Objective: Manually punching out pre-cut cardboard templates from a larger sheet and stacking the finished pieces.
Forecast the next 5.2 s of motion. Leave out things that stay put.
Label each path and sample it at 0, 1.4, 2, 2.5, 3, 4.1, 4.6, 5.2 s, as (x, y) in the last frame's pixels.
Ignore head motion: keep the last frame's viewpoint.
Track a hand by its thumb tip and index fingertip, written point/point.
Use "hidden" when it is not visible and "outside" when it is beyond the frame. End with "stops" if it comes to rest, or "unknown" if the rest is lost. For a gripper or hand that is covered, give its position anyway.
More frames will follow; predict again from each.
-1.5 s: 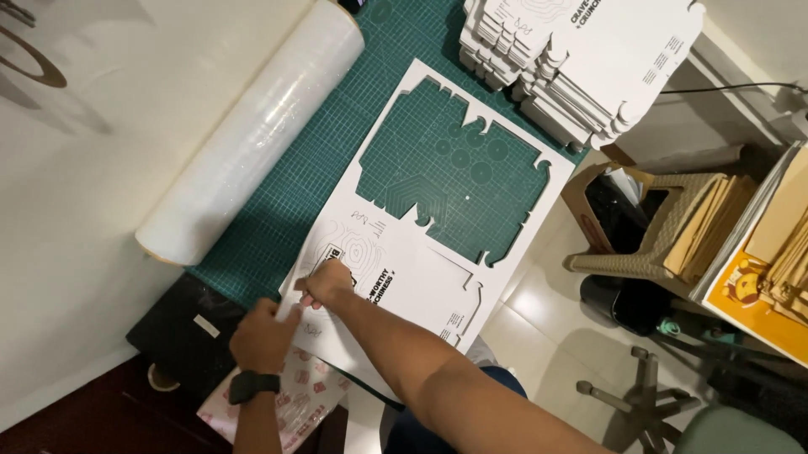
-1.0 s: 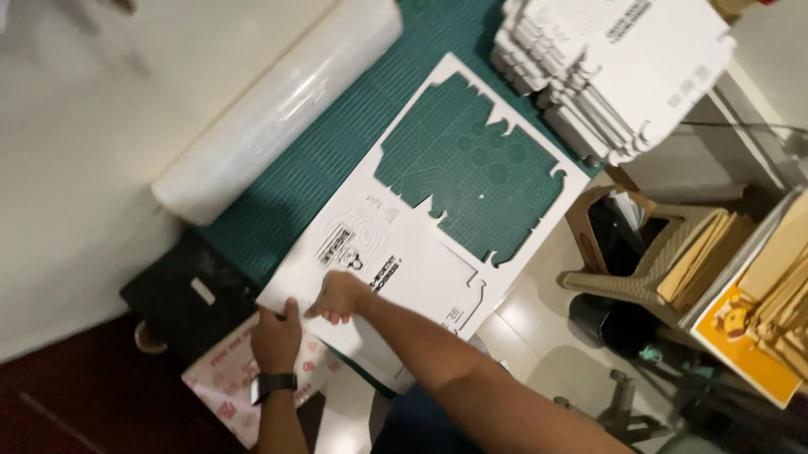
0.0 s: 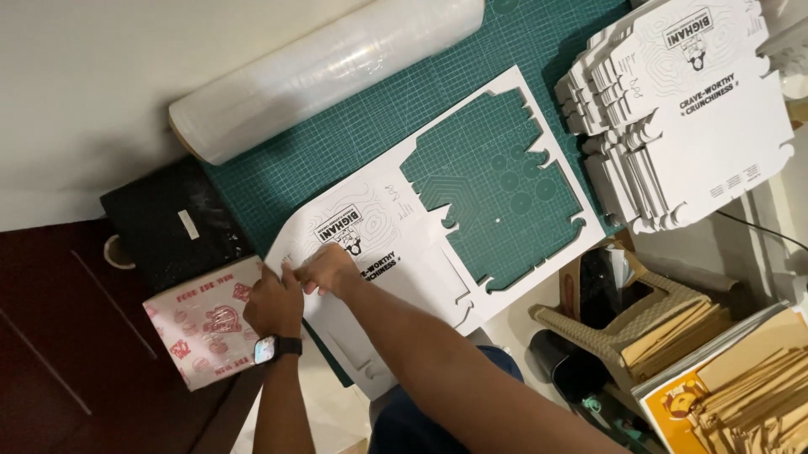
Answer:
left hand: (287, 266)/(281, 281) (320, 306)/(308, 304) (316, 299)/(311, 315) (343, 318)/(321, 320) (332, 321)/(301, 326) (309, 295)/(309, 303) (302, 309)/(310, 313) (362, 352)/(343, 357)
right hand: (299, 276)/(301, 280) (316, 316)/(340, 323) (335, 302)/(342, 311) (348, 330)/(372, 331) (346, 315)/(353, 319) (345, 331)/(351, 334) (342, 328)/(347, 331) (359, 322)/(367, 323)

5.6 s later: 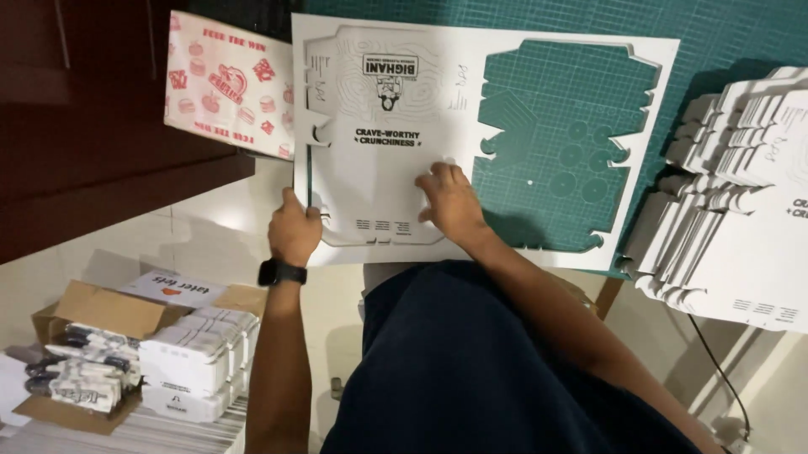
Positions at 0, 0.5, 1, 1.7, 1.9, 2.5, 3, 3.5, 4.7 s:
white die-cut cardboard sheet frame: (472, 151) (476, 155) (476, 154) (458, 144) (475, 134) (476, 133) (475, 132) (491, 119) (480, 131)
printed white cardboard box templates: (386, 139) (388, 142) (387, 144) (381, 150) (383, 146) (387, 142) (378, 146) (373, 152) (378, 140)
left hand: (312, 211)/(297, 202) (311, 218)/(294, 201) (321, 245)/(309, 226) (471, 96)/(409, 37) (474, 97)/(408, 47) (481, 90)/(410, 37) (424, 41)/(356, 46) (420, 58)/(351, 57) (466, 70)/(386, 36)
right hand: (423, 216)/(421, 184) (429, 167)/(429, 157) (415, 34)/(415, 26) (403, 51)/(407, 26) (410, 46)/(416, 32) (412, 37)/(407, 9) (437, 35)/(429, 35) (456, 66)/(446, 55) (469, 107)/(466, 115)

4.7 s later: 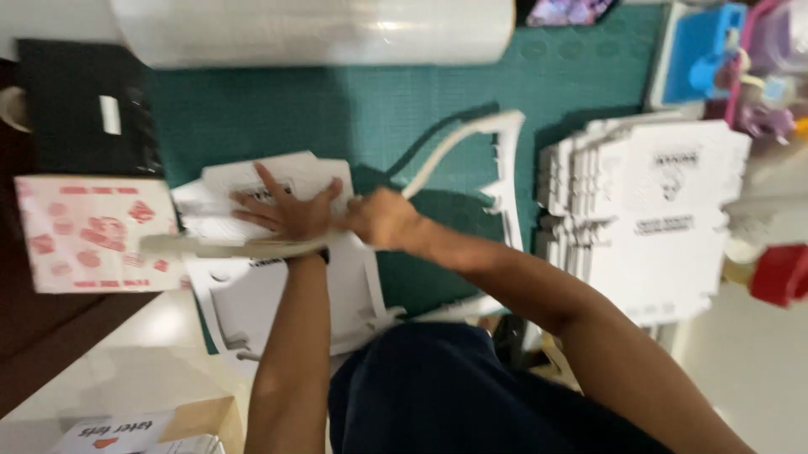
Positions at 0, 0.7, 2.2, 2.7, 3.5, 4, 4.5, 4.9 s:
left hand: (342, 178)/(254, 171) (348, 210)/(258, 172) (341, 201)/(266, 184) (349, 245)/(274, 207) (351, 251)/(277, 206) (355, 248)/(280, 202) (353, 251)/(277, 200) (359, 276)/(295, 210)
right hand: (349, 222)/(349, 228) (356, 206)/(366, 190) (342, 198)/(355, 184) (361, 238)/(370, 210) (363, 239)/(370, 226) (349, 238)/(362, 235) (361, 236)/(369, 220) (356, 256)/(377, 249)

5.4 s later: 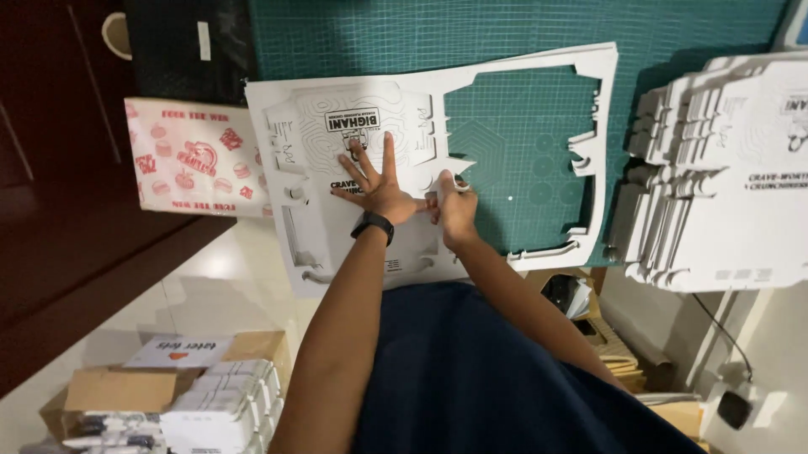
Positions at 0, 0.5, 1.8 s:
white die-cut cardboard sheet frame: (442, 174) (446, 166) (429, 161)
left hand: (435, 206)/(383, 135) (429, 202)/(385, 133) (408, 184)/(361, 119)
right hand: (443, 174)/(440, 186) (441, 170)/(441, 184) (423, 172)/(430, 177)

